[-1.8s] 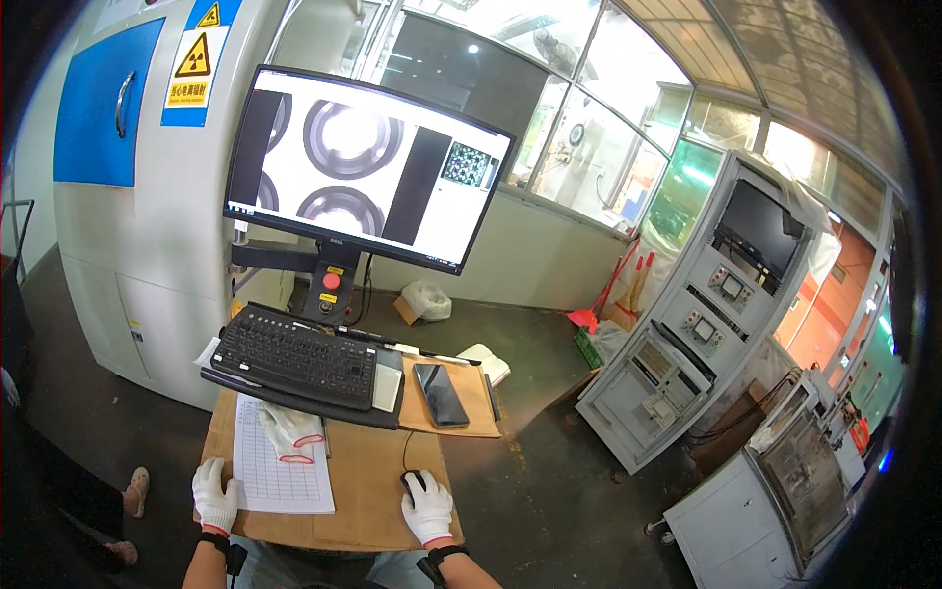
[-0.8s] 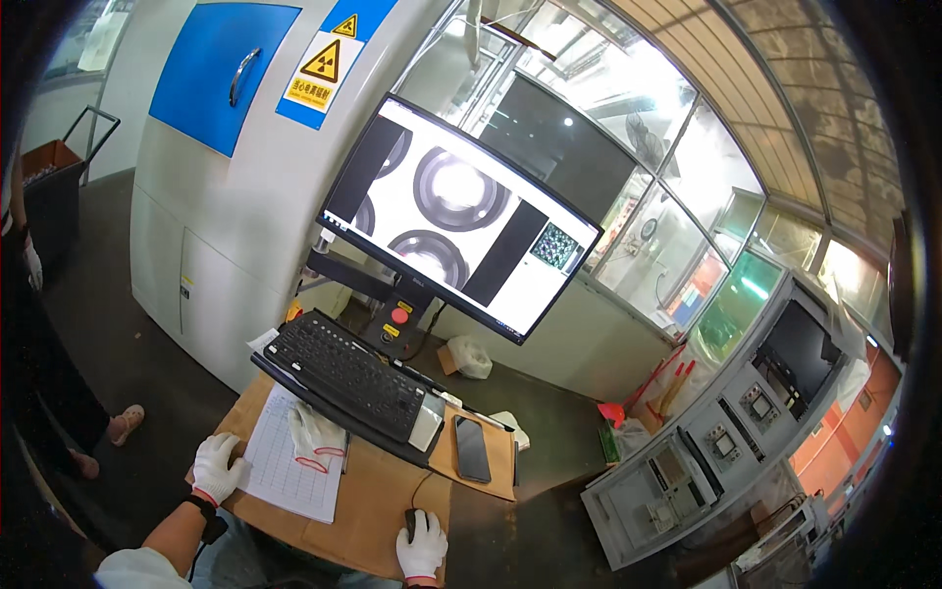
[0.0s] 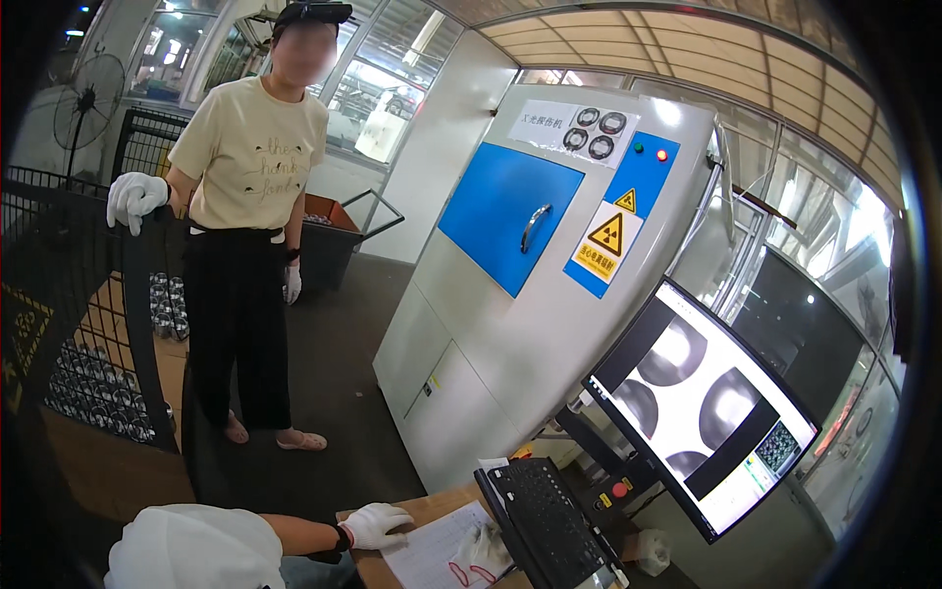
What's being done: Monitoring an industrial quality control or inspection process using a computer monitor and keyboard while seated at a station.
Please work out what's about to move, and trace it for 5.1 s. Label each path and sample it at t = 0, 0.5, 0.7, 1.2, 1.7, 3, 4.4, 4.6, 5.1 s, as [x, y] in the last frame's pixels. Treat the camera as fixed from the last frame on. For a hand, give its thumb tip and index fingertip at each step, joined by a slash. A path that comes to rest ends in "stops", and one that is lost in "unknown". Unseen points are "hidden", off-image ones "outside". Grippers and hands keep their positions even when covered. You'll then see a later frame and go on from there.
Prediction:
left hand: [408, 538]/[411, 521] [406, 542]/[414, 525] [407, 542]/[415, 525] [408, 543]/[415, 527] [404, 538]/[408, 522] [389, 528]/[400, 511] stops
right hand: outside [459, 572]/[486, 558] [459, 573]/[488, 560] outside outside outside stops

